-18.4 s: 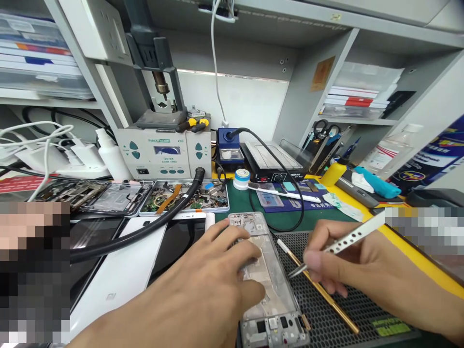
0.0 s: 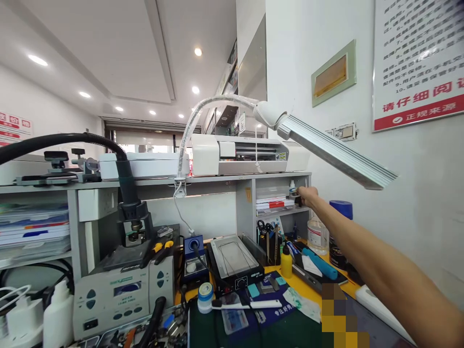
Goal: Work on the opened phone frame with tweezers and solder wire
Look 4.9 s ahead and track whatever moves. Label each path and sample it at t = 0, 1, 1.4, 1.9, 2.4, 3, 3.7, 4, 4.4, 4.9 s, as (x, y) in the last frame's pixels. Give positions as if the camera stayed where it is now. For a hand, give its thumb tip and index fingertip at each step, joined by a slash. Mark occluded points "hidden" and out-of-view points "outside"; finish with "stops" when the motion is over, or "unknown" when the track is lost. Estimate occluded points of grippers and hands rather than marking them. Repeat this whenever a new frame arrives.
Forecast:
metal tweezers with perforated handle: hidden (227, 318) (236, 347) outside (238, 342) (244, 345) outside outside outside (230, 347)
right hand: (292, 182)/(295, 184) (212, 336)/outside outside outside outside outside outside outside outside outside

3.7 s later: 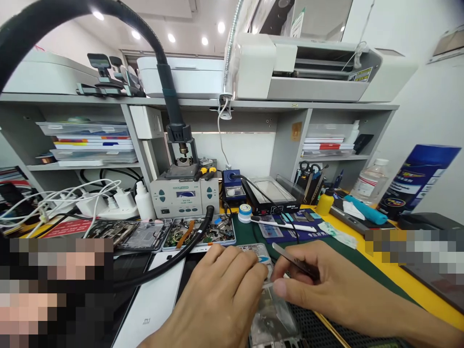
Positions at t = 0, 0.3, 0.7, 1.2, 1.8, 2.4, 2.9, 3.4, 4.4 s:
metal tweezers with perforated handle: (296, 262) (293, 251) (288, 245) (280, 242) (285, 247) (300, 241) (308, 236) (313, 230) (324, 222)
white spool of solder wire: (261, 271) (252, 279) (233, 257) (232, 259) (232, 269) (234, 264) (231, 271) (228, 271) (230, 268)
left hand: (254, 279)/(268, 274) (245, 284)/(261, 270) (226, 258)/(242, 244) (225, 260)/(239, 247) (216, 272)/(247, 262) (223, 271)/(236, 247) (221, 276)/(235, 249) (233, 284)/(238, 251) (228, 285)/(216, 279)
right hand: (265, 291)/(284, 297) (263, 272)/(281, 284) (256, 256)/(266, 273) (257, 253)/(272, 267) (262, 264)/(277, 276) (264, 252)/(277, 267) (273, 242)/(282, 260) (280, 235)/(285, 256) (290, 228)/(291, 245)

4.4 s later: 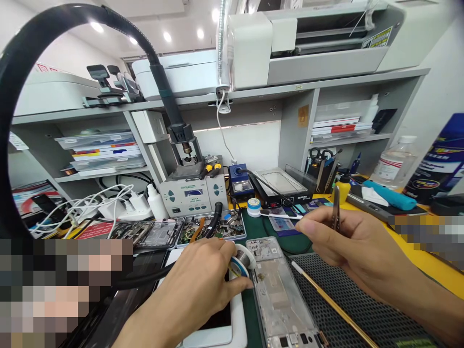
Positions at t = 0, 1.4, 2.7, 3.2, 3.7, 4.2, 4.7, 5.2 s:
metal tweezers with perforated handle: (336, 213) (353, 211) (300, 260) (313, 256) (342, 271) (319, 274) (324, 286) (325, 289)
left hand: (241, 279)/(228, 273) (230, 265)/(228, 281) (253, 340)/outside outside unknown
right hand: (298, 221)/(302, 239) (310, 213)/(308, 223) (283, 282)/(311, 293) (294, 245)/(309, 279) (305, 302)/(326, 314) (289, 296)/(310, 313) (299, 319)/(315, 331) (292, 326)/(312, 335)

